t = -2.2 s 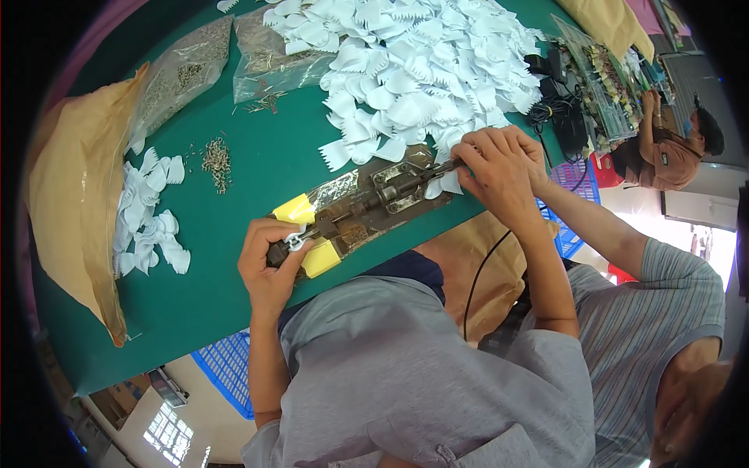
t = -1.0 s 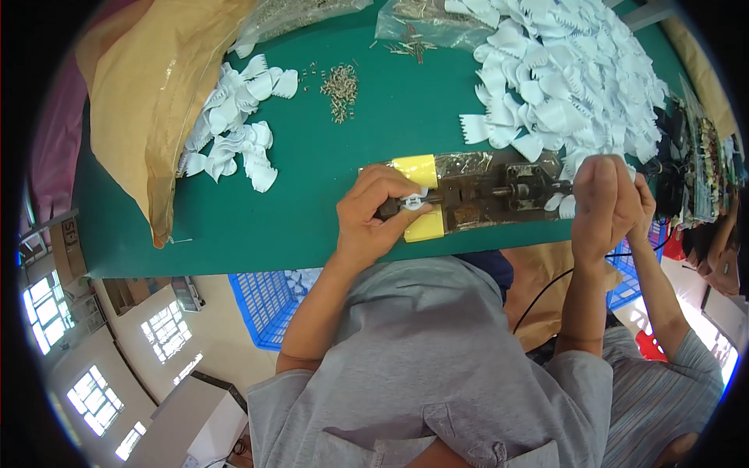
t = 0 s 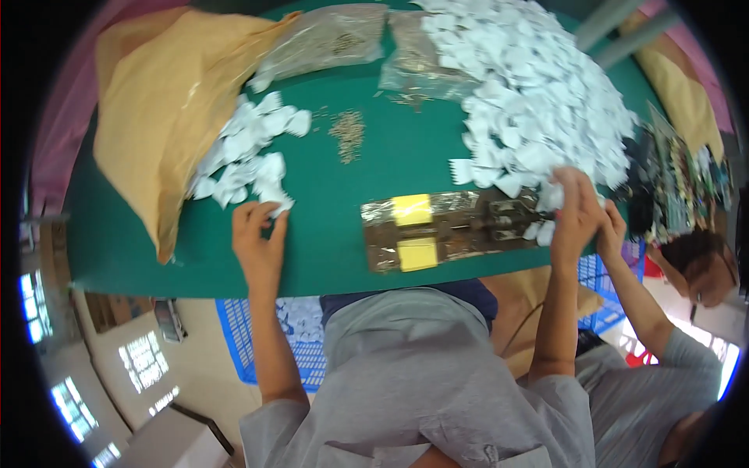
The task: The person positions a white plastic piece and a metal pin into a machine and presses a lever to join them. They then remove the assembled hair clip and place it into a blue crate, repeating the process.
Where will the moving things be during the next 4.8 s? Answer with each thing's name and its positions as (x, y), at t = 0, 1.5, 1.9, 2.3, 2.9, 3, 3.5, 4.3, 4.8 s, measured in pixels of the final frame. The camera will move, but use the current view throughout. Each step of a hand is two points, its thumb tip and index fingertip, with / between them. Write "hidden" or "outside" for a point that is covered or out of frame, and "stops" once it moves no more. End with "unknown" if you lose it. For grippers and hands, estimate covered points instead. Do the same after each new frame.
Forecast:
white plastic clip half: (279, 205) hidden (425, 254) (418, 239) (420, 236) (421, 237) (421, 236) (411, 238) (425, 236)
white plastic clip half: hidden (412, 215) (415, 220) (410, 224) (420, 226) (420, 226) (422, 225) (410, 228) (427, 226)
left hand: (284, 217)/(276, 208) (416, 260)/(428, 246) (414, 261)/(426, 253) (411, 243)/(394, 199) (414, 245)/(412, 206) (416, 246)/(413, 206) (414, 244)/(415, 221) (410, 248)/(408, 224) (420, 243)/(418, 221)
right hand: (564, 175)/(554, 170) (432, 226)/(422, 209) (433, 228)/(422, 214) (422, 235)/(419, 228) (444, 246)/(442, 234) (440, 246)/(439, 234) (454, 236)/(455, 220) (455, 152)/(457, 146) (503, 226)/(502, 215)

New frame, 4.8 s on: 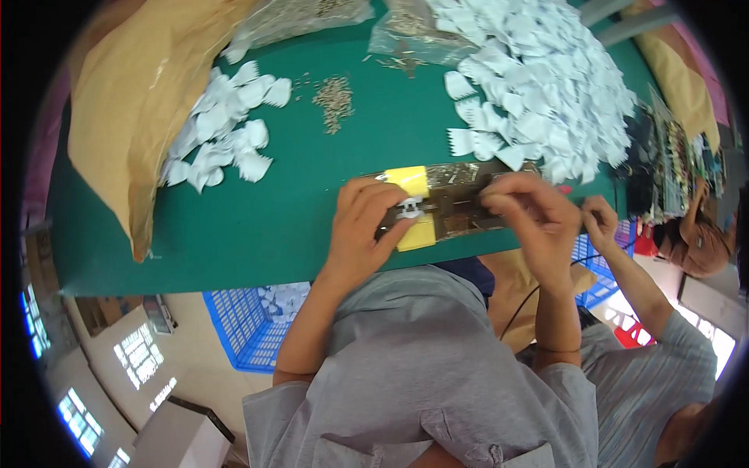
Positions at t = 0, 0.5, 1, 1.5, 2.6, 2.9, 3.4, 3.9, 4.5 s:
thin metal pin: hidden hidden hidden hidden hidden hidden hidden (420, 96) (408, 113)
right hand: (497, 199)/(496, 187) (415, 205)/(417, 203) (414, 210)/(415, 204) (412, 207)/(411, 186) (463, 177)/(462, 169) (482, 150)/(482, 141) (411, 78)/(414, 74) (421, 102)/(424, 99) (417, 122)/(413, 115)

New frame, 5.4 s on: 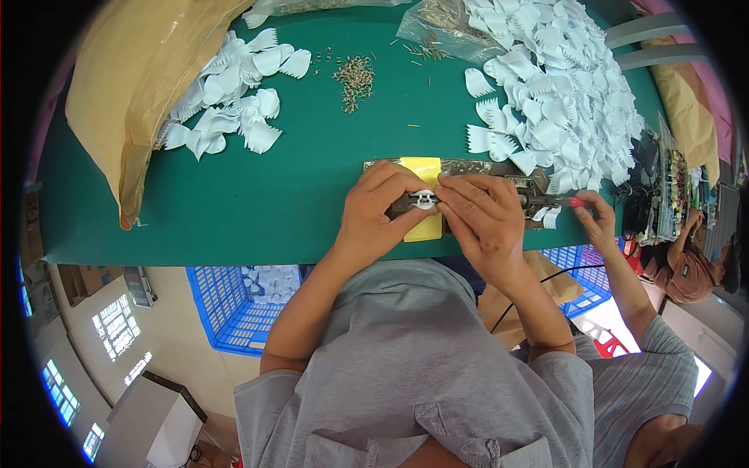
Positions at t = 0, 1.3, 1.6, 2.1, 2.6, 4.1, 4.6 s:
red-tipped press lever: (572, 202) (572, 202) (571, 203) (573, 202) (588, 206) hidden hidden
white plastic clip half: (262, 138) (262, 138) (262, 138) (262, 138) (262, 138) (262, 138) (289, 178)
left hand: (429, 211)/(421, 190) (423, 205)/(418, 192) (426, 205)/(420, 194) (421, 203)/(414, 192) (424, 207)/(420, 194) (251, 160)/(258, 140) (281, 196)/(304, 173)
right hand: (446, 212)/(441, 192) (585, 208)/(582, 196) (584, 194)/(574, 193) (576, 184)/(570, 199) (609, 185)/(596, 195) (543, 132)/(541, 123) (477, 87)/(471, 67)

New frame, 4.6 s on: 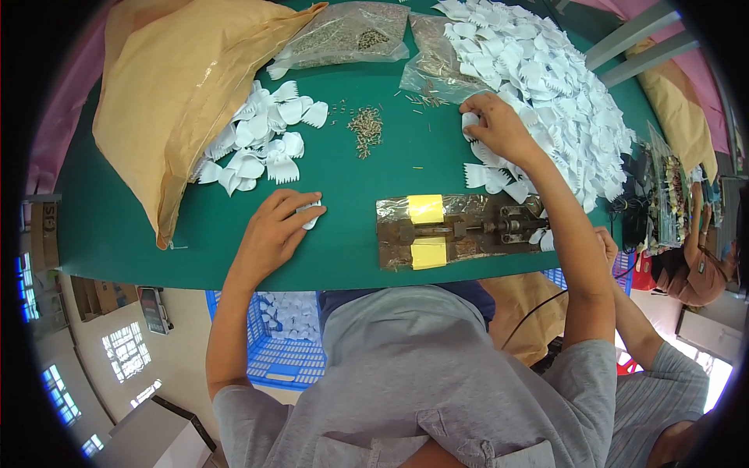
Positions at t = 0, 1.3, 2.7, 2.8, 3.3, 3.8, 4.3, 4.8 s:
white plastic clip half: (310, 215) (431, 232) (421, 234) stops
white plastic clip half: (470, 123) (421, 226) (427, 226) stops
small metal spring: hidden hidden hidden hidden hidden hidden (380, 124) (488, 75)
left hand: (302, 231)/(323, 211) (418, 246)/(417, 206) (425, 246)/(421, 226) stops
right hand: (470, 127)/(463, 109) (436, 229)/(432, 224) (436, 195)/(435, 187) (442, 199)/(439, 191) (445, 235)/(446, 226) (453, 140)/(453, 137) (384, 125)/(389, 122) (494, 83)/(482, 79)

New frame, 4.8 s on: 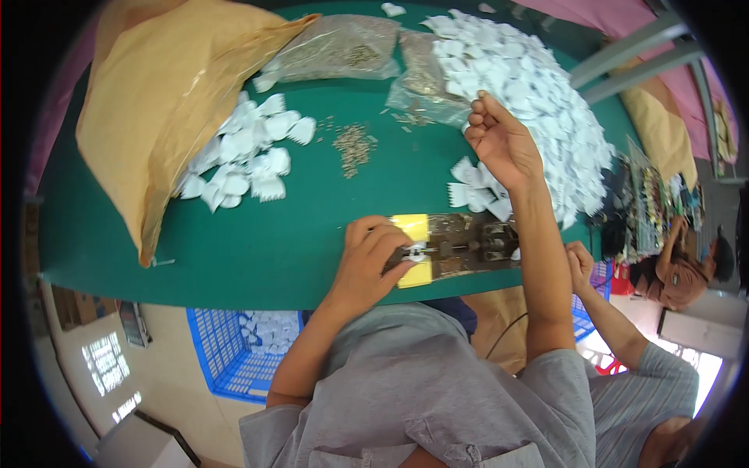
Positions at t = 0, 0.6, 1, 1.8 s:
small metal spring: (480, 95) (447, 175) (415, 245) (415, 249)
right hand: (486, 103)/(473, 99) (556, 210)/(553, 210) (422, 245)/(426, 239) (423, 250)/(428, 244)

